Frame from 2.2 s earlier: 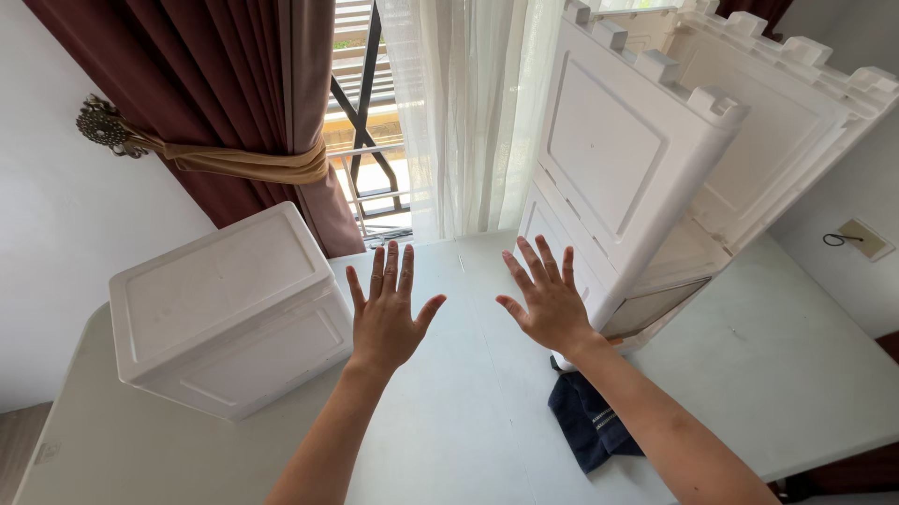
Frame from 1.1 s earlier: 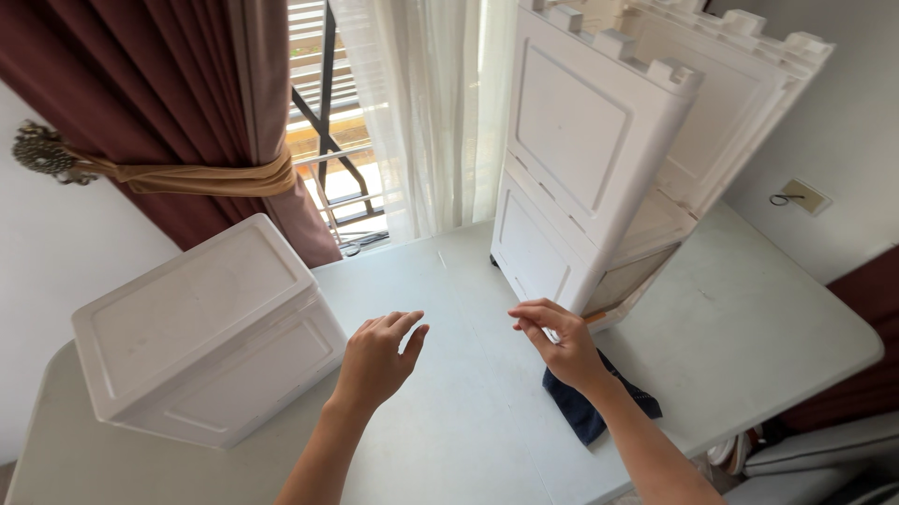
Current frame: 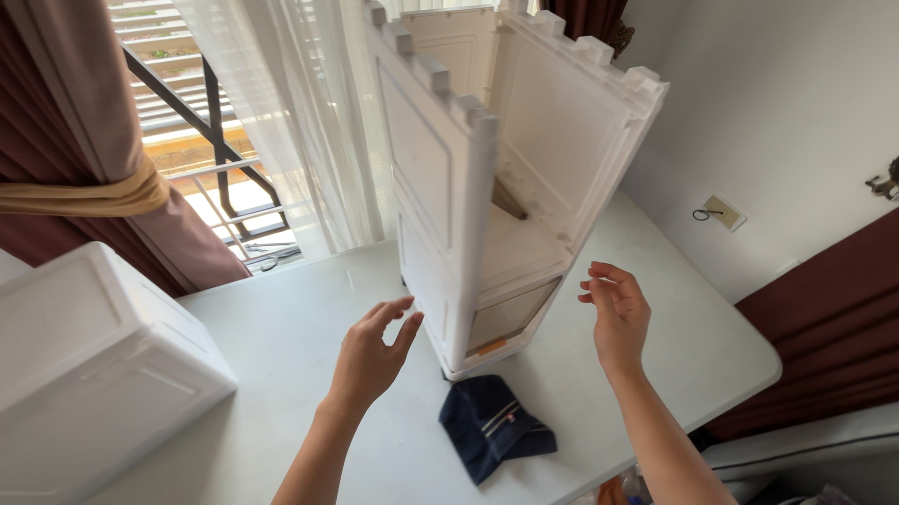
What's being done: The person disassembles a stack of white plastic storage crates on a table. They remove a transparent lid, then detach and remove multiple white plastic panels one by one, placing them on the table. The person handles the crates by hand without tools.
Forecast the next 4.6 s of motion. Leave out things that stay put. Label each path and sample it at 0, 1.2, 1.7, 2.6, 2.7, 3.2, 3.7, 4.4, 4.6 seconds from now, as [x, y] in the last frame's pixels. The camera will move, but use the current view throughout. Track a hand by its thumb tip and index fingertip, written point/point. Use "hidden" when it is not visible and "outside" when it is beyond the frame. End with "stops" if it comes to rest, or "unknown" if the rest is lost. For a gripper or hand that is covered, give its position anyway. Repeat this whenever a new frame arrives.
white wheeled storage crate: [478, 292] [503, 275] [514, 268] [522, 257] [519, 257] [523, 252] [519, 238] stops
transparent lid with orange handle: [506, 201] [506, 201] [506, 201] [506, 201] [506, 201] [547, 113] [604, 103] [423, 263] [363, 298]
white notched side panel: [569, 133] [607, 122] [627, 129] [616, 118] stops
white notched side panel: [428, 154] [453, 133] [481, 121] [489, 107] stops
small white back panel: [452, 63] [510, 66] [568, 65] [552, 62] stops
left hand: [420, 317]/[411, 301] [475, 261]/[446, 224] [475, 243]/[462, 239] [549, 199]/[535, 173] [551, 191]/[534, 162] [546, 184]/[527, 152] [548, 211]/[566, 178] [419, 356]/[412, 328] [372, 378]/[356, 346]
right hand: [595, 280]/[591, 269] [551, 244]/[553, 230] [556, 250]/[571, 230] [558, 242]/[568, 228] [557, 240]/[566, 228] [551, 238]/[569, 217] [565, 289]/[589, 251] [508, 331]/[512, 295] [478, 351]/[476, 321]

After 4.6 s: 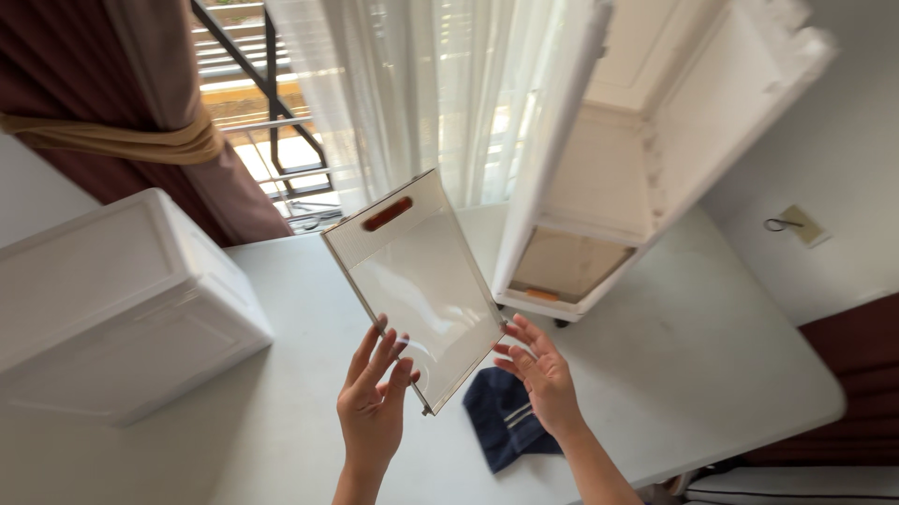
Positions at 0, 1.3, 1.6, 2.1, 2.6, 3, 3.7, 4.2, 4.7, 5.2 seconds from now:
white wheeled storage crate: [579, 236] [579, 236] [579, 236] [579, 236] [579, 236] [579, 236] [579, 236] [574, 238] [586, 236] [605, 234]
transparent lid with orange handle: [414, 288] [435, 284] [427, 273] stops
white notched side panel: [728, 105] [728, 105] [728, 105] [728, 105] [728, 105] [728, 105] [714, 117] [720, 107] [731, 114] [721, 143]
white notched side panel: [565, 98] [565, 98] [565, 98] [565, 98] [565, 98] [565, 98] [565, 98] [591, 88] [619, 85] [690, 72]
small white back panel: [639, 45] [639, 45] [639, 45] [639, 45] [639, 45] [639, 45] [639, 45] [669, 38] [687, 41] [788, 17]
left hand: [407, 361]/[395, 328] [296, 382]/[273, 358] [296, 383]/[279, 358] [310, 374]/[309, 353] [361, 357]/[363, 338] [450, 327]/[449, 308] [599, 247]/[598, 220] [628, 248]/[625, 210] [628, 252]/[631, 216] [605, 254]/[601, 226]
right hand: [514, 348]/[514, 316] [483, 321]/[496, 313] [472, 305]/[484, 305] [477, 319]/[472, 314] [533, 345]/[524, 339] [625, 308]/[620, 300] [627, 213]/[658, 180] [644, 205]/[682, 142] [641, 211]/[680, 158] [621, 241]/[673, 195]

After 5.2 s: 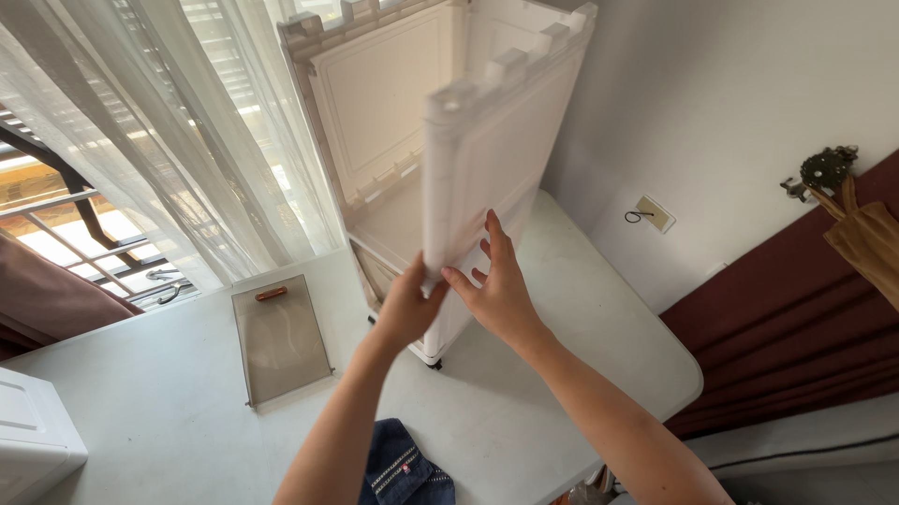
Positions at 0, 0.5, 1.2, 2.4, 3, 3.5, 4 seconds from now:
white wheeled storage crate: [414, 274] [448, 300] [425, 303] stops
white notched side panel: [503, 161] [482, 182] [463, 165] [465, 164] [457, 151] stops
white notched side panel: [382, 109] [443, 53] [422, 30] stops
small white back panel: [503, 35] [580, 62] [555, 56] stops
left hand: [444, 284]/[440, 254] [384, 275]/[376, 250] [362, 233]/[357, 226] [347, 240]/[342, 232] [338, 227]/[334, 217] [329, 234]/[342, 220] [360, 242]/[345, 221]
right hand: [445, 272]/[492, 213] [533, 260]/[593, 222] [524, 245]/[559, 207] [513, 249]/[543, 208] [505, 258]/[513, 246] [506, 228]/[493, 246] [505, 215]/[491, 234]

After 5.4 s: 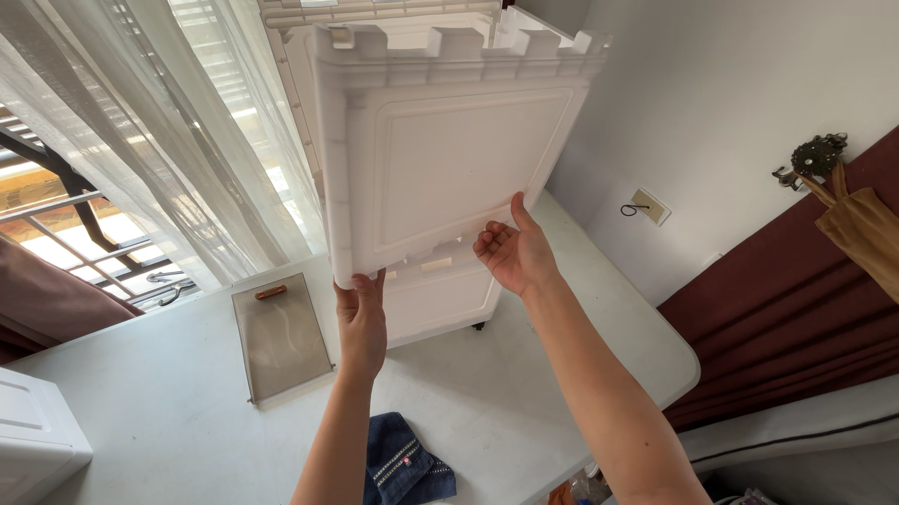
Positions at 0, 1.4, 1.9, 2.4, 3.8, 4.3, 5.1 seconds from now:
white notched side panel: [452, 157] [418, 157] [362, 199] [385, 258] [275, 317] [190, 375] [99, 326]
left hand: [358, 274]/[355, 244] [333, 266]/[350, 252] [285, 309]/[301, 278] [263, 340]/[282, 303] [159, 420]/[191, 377] [83, 463]/[123, 418] outside/[116, 468]
right hand: [522, 191]/[501, 224] [506, 217]/[496, 231] [493, 266]/[493, 252] [525, 237]/[500, 241] [421, 300]/[409, 276] [339, 346]/[326, 321] [180, 410]/[174, 379]

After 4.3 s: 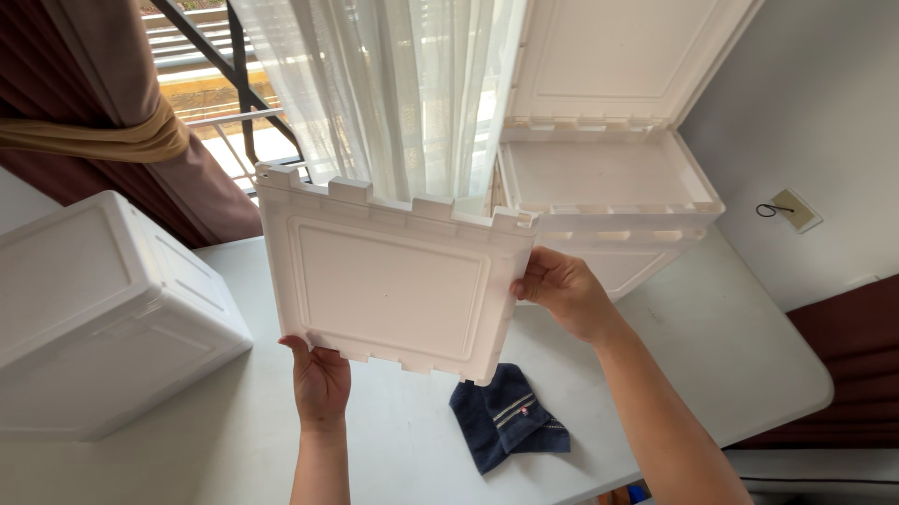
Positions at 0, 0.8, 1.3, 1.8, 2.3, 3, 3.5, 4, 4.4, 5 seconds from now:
white notched side panel: [389, 285] [343, 227] [296, 270] [323, 285] stops
left hand: [280, 339]/[306, 312] [283, 373]/[297, 351] [289, 369]/[271, 339] [313, 347]/[292, 324] [286, 343]/[282, 326] [283, 377]/[279, 363] [296, 372]/[293, 357] [416, 317]/[410, 301] [512, 277]/[504, 256] [545, 280]/[538, 263]
right hand: [516, 287]/[504, 263] [375, 313]/[374, 285] [316, 348]/[312, 323] [344, 359]/[325, 338] [392, 360]/[387, 343] [396, 367]/[394, 347] [441, 369]/[438, 352] [590, 292]/[591, 276] [672, 225]/[682, 196] [667, 233]/[674, 207]

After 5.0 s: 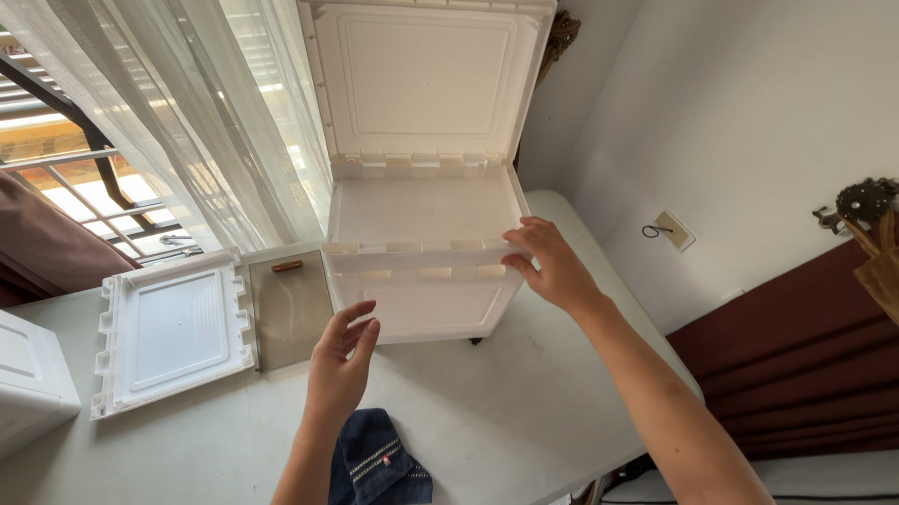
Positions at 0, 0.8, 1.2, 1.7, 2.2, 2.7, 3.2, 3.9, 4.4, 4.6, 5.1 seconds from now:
white wheeled storage crate: [424, 255] [404, 253] [404, 249] [410, 248] [410, 248] [418, 245] [426, 244] [425, 245] [422, 245] [420, 245] [412, 248]
white notched side panel: [426, 81] [459, 94] [485, 113] [495, 121] [499, 117] [509, 114] [515, 106] [516, 73] [543, 101] [551, 148] [475, 159]
left hand: [375, 324]/[374, 305] [376, 324]/[374, 304] [366, 326]/[365, 305] [370, 317]/[364, 293] [427, 302]/[420, 272] [447, 295]/[439, 270] [447, 294]/[442, 271] [448, 294]/[440, 272] [444, 293]/[437, 271] [443, 292]/[436, 269] [418, 270]/[404, 244]
right hand: [503, 263]/[505, 238] [430, 284]/[442, 258] [385, 282]/[401, 255] [430, 303]/[453, 269] [514, 219]/[548, 188] [515, 225]/[541, 199] [535, 204]/[558, 174] [559, 141]/[580, 102] [546, 191]/[586, 151] [554, 215]/[575, 191] [529, 244]/[536, 223]

